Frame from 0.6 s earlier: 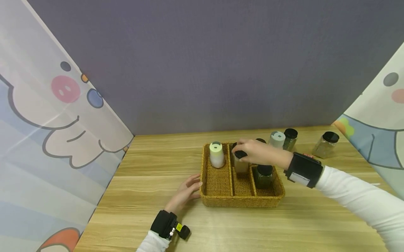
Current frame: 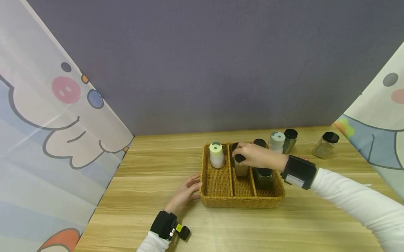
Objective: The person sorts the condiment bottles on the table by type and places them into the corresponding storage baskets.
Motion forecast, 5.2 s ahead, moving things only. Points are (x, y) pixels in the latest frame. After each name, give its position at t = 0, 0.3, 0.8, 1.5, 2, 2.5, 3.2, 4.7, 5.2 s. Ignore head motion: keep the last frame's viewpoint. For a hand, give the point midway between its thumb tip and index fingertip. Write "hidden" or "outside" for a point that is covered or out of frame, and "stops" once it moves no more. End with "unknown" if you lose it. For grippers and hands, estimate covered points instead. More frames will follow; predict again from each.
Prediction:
right hand: (237, 164) (237, 165) (236, 167) (237, 168) (236, 169) (236, 169) (239, 161) (280, 138) (292, 138)

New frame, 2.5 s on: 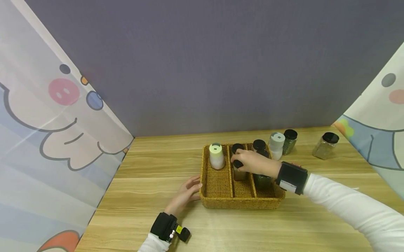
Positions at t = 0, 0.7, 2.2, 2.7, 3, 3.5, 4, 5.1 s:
right hand: (236, 170) (239, 162) (280, 139) (292, 138) (299, 136) (312, 134) (319, 133) (330, 138)

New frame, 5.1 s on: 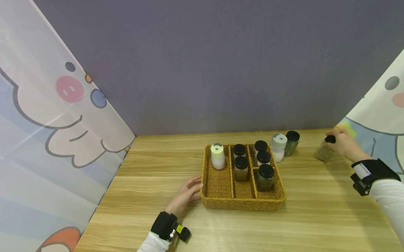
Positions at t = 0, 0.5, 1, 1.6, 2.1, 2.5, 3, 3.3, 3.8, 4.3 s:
black-lidded glass jar of tan spice: (326, 148) (325, 148) (324, 149) (320, 148) (320, 146) (317, 145) (310, 145) (304, 147) (294, 148) (280, 152)
right hand: (333, 140) (333, 140) (331, 140) (327, 138) (325, 136) (322, 135) (314, 136) (307, 139) (298, 142) (285, 145)

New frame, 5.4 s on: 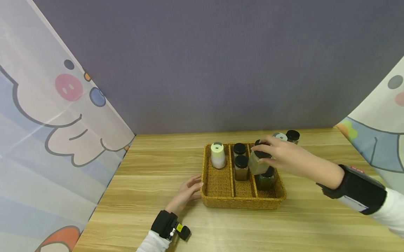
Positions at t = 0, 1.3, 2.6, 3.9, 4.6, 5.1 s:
black-lidded glass jar of tan spice: (259, 162) (247, 178) (244, 185) stops
right hand: (258, 158) (244, 175) (240, 183) stops

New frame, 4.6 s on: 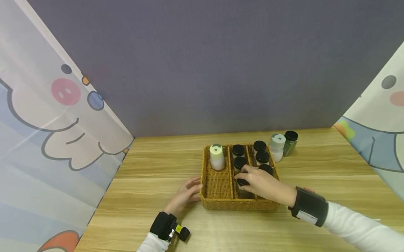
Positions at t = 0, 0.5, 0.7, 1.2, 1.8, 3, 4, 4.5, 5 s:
right hand: (240, 188) (239, 188) (239, 187) (252, 170) (278, 143) (290, 136) (290, 137) (292, 135) (297, 132)

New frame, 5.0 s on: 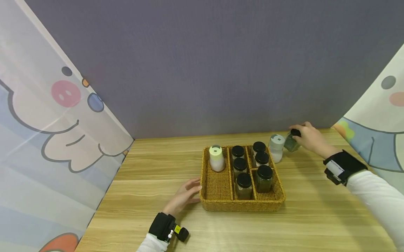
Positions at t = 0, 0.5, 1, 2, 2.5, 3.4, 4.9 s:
black-lidded glass jar of green herbs: (292, 141) (296, 141) (293, 145) (286, 152) (284, 157) (278, 171) (271, 186)
right hand: (296, 132) (299, 133) (296, 137) (290, 147) (288, 155) (280, 168) (270, 187)

